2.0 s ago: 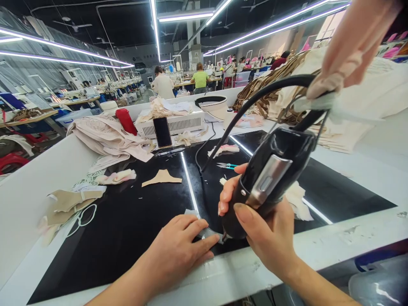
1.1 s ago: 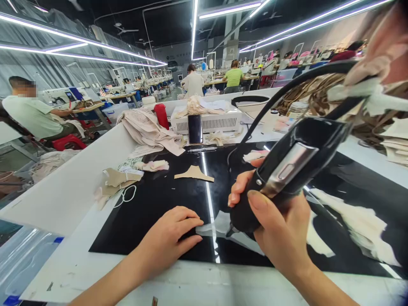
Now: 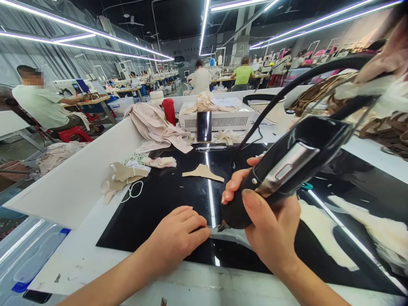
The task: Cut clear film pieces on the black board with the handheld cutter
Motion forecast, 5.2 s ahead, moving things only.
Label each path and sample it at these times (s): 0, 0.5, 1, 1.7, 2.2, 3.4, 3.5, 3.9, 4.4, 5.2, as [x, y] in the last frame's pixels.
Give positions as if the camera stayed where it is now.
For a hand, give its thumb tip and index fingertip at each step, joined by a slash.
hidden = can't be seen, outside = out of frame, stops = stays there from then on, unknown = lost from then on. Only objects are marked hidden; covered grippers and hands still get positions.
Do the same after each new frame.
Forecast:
black handheld electric cutter: [286, 172] [278, 173] [276, 177] [265, 179] [278, 177] [273, 182] [273, 181] [272, 181] [271, 184] [267, 182]
translucent film piece: [229, 235] [230, 236] [229, 239] [225, 242] [225, 244] [224, 246] stops
left hand: [203, 230]/[210, 235] [207, 236]/[212, 238] [207, 241]/[213, 240] [208, 256]/[215, 246] [206, 256]/[212, 249] [207, 249]/[210, 243] [206, 249]/[209, 242] [206, 249]/[210, 244] [205, 249]/[209, 244] [203, 256]/[209, 252]
right hand: [238, 187]/[249, 168] [233, 189]/[245, 169] [227, 194]/[244, 176] [221, 197]/[237, 183] [232, 196]/[242, 176] [221, 202]/[243, 193] [220, 204]/[242, 193] [219, 203]/[241, 192] [218, 204]/[239, 190] [219, 203]/[237, 187]

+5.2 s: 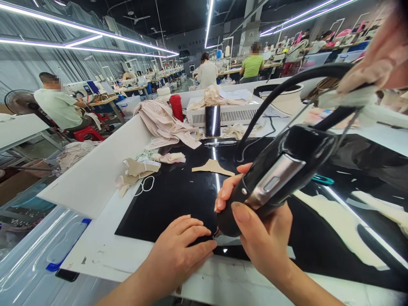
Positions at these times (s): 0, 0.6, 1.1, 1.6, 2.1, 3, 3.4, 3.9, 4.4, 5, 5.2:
black handheld electric cutter: [275, 178] [281, 181] [298, 177] [313, 160] [315, 158] [301, 158] [308, 167] [308, 169] [315, 177] [306, 187] [330, 173]
translucent film piece: [231, 241] [224, 238] [226, 240] [240, 236] [242, 231] [242, 229] [242, 233] [241, 233] [236, 236] [230, 238] [235, 229]
left hand: [211, 248]/[216, 245] [206, 240]/[212, 237] [205, 243]/[212, 240] [224, 249]/[240, 222] [231, 254]/[244, 216] [235, 269]/[245, 213] [236, 272]/[246, 214] [236, 271]/[246, 214] [235, 270]/[244, 211] [232, 264]/[247, 222] [231, 263]/[235, 230]
right hand: [226, 197]/[244, 182] [237, 200]/[243, 177] [245, 201]/[252, 171] [259, 186]/[270, 159] [260, 180]/[272, 156] [252, 175]/[262, 157] [261, 188]/[267, 166] [257, 188]/[265, 168] [258, 197]/[265, 173] [249, 206]/[255, 185] [276, 192]/[281, 166]

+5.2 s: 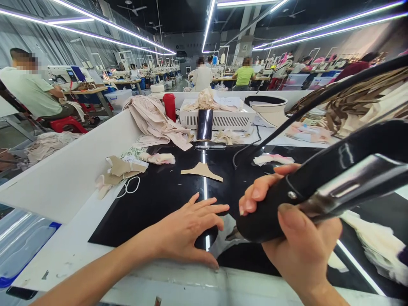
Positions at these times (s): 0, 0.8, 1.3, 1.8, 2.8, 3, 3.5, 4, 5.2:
black handheld electric cutter: [331, 183] [331, 172] [313, 167] [307, 170] [321, 184] [327, 192] [337, 204] [357, 188] [319, 174]
translucent film piece: [225, 235] [221, 226] [219, 222] [219, 223] [219, 225] [219, 227] [218, 225] [225, 220] [228, 227]
left hand: [219, 270]/[224, 235] [224, 238]/[230, 214] [226, 267]/[227, 220] [225, 264]/[230, 220] [224, 265]/[232, 224] [224, 265]/[231, 228] [223, 264]/[232, 223] [216, 246]/[225, 226] [218, 247]/[228, 240]
right hand: [277, 200]/[279, 173] [279, 183]/[287, 164] [266, 181]/[272, 165] [262, 181]/[270, 166] [268, 199]/[272, 175] [267, 210]/[273, 181] [274, 219]/[277, 187] [297, 199]/[302, 177] [267, 194]/[274, 171]

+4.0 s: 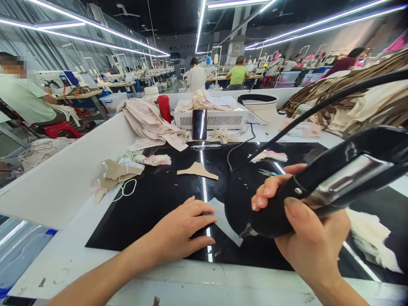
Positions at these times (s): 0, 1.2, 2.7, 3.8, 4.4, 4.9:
black handheld electric cutter: [335, 180] [296, 168] [300, 177] [282, 193] [346, 172] [329, 177]
translucent film piece: [221, 218] [224, 224] [219, 226] [211, 236] [230, 228] [226, 226]
left hand: [213, 244]/[221, 224] [215, 245]/[225, 238] [210, 256]/[226, 240] [211, 263]/[224, 242] [224, 271]/[237, 235] [223, 266]/[235, 232]
right hand: [282, 193]/[288, 172] [254, 190]/[261, 167] [255, 199]/[262, 172] [234, 214]/[240, 186] [285, 189]/[292, 167] [270, 190]/[277, 170]

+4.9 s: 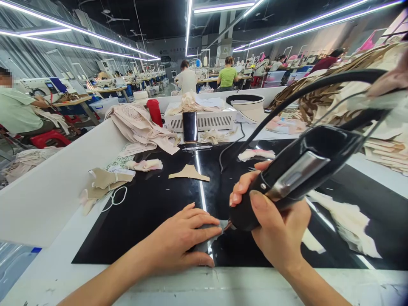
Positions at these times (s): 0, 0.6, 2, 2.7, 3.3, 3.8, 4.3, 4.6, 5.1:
black handheld electric cutter: [295, 176] [305, 170] [318, 149] [318, 149] [318, 149] [291, 143] [231, 167] [225, 169] [224, 171]
translucent film piece: [218, 228] [219, 228] [203, 222] [193, 204] [197, 222] [197, 223] [195, 226] stops
left hand: [216, 269]/[227, 233] [214, 266]/[224, 233] [197, 214]/[198, 216] [194, 194]/[192, 190] [192, 220]/[197, 206] [190, 240]/[202, 225] [189, 255]/[205, 232] [190, 254]/[205, 231] [187, 254]/[206, 231]
right hand: [250, 191]/[258, 170] [259, 180]/[268, 163] [237, 210]/[230, 200] [207, 198]/[209, 205] unknown

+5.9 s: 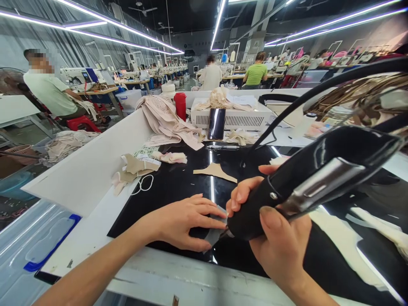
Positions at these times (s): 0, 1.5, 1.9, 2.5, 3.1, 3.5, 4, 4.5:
black handheld electric cutter: [309, 181] [336, 157] outside stops
translucent film piece: [217, 228] [224, 223] [223, 221] [217, 192] [215, 169] [214, 169] [212, 168] [220, 168]
left hand: [209, 250]/[232, 235] [213, 211]/[219, 203] [215, 208]/[215, 211] [216, 189]/[213, 178] [210, 168]/[209, 164] [206, 167]/[205, 164] [203, 163]/[201, 160] [256, 215]/[254, 215]
right hand: [257, 200]/[262, 171] [309, 171]/[297, 160] [304, 212]/[327, 198] [230, 188]/[229, 196] [223, 171]/[220, 175] [218, 172]/[219, 173] [268, 264]/[262, 264] [349, 250]/[334, 245]

